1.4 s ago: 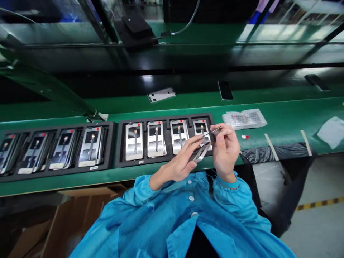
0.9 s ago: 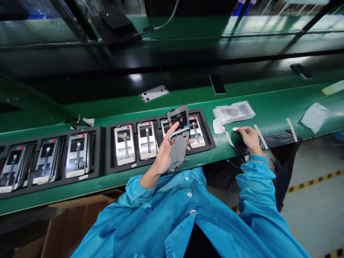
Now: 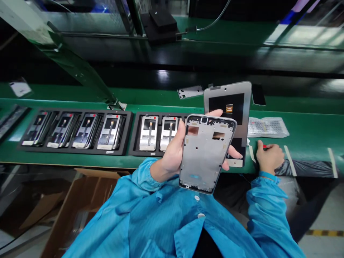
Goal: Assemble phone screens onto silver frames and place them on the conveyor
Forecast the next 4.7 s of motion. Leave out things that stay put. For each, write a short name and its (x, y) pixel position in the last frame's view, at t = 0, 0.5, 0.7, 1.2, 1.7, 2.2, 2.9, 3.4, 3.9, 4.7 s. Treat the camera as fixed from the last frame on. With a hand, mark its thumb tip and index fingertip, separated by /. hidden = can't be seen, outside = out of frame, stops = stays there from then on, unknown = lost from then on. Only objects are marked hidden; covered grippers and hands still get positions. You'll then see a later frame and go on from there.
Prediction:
silver phone frame: (206, 153) (206, 140) (205, 130) (198, 110) (184, 109) (169, 116) (171, 134) (148, 96) (147, 88) (173, 91)
phone screen panel: (230, 118) (223, 115) (220, 106) (246, 124) (223, 135) (200, 135) (192, 114) (186, 97) (183, 97) (182, 92)
left hand: (183, 115)/(227, 109) (183, 108)/(227, 118) (182, 102)/(219, 101) (167, 89)/(211, 79) (153, 82)/(177, 68) (134, 94)/(150, 73) (160, 121)/(158, 95) (106, 69)/(116, 32) (107, 67)/(115, 37) (165, 81)/(172, 56)
right hand: (259, 142)/(266, 149) (267, 133)/(253, 132) (221, 127)/(214, 125) (261, 141)/(228, 130) (218, 166)/(223, 135) (205, 162)/(203, 137) unknown

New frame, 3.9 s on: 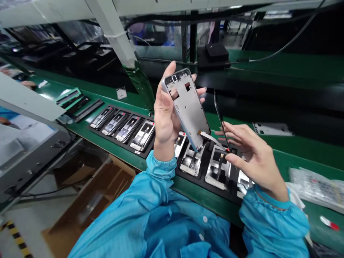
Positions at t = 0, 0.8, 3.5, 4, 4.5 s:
silver phone frame: (188, 109) (213, 118) (200, 131) (199, 129) (199, 123)
phone screen panel: (221, 123) (221, 118) (199, 130) (198, 128) (198, 123)
left hand: (162, 88)/(176, 66) (208, 107)/(222, 85) (179, 96)/(197, 93) (165, 99)/(187, 90) (159, 100)/(182, 89)
right hand: (220, 156)/(224, 125) (211, 148)/(226, 115) (216, 149)/(221, 159) (213, 157)/(220, 167) (202, 153)/(205, 168)

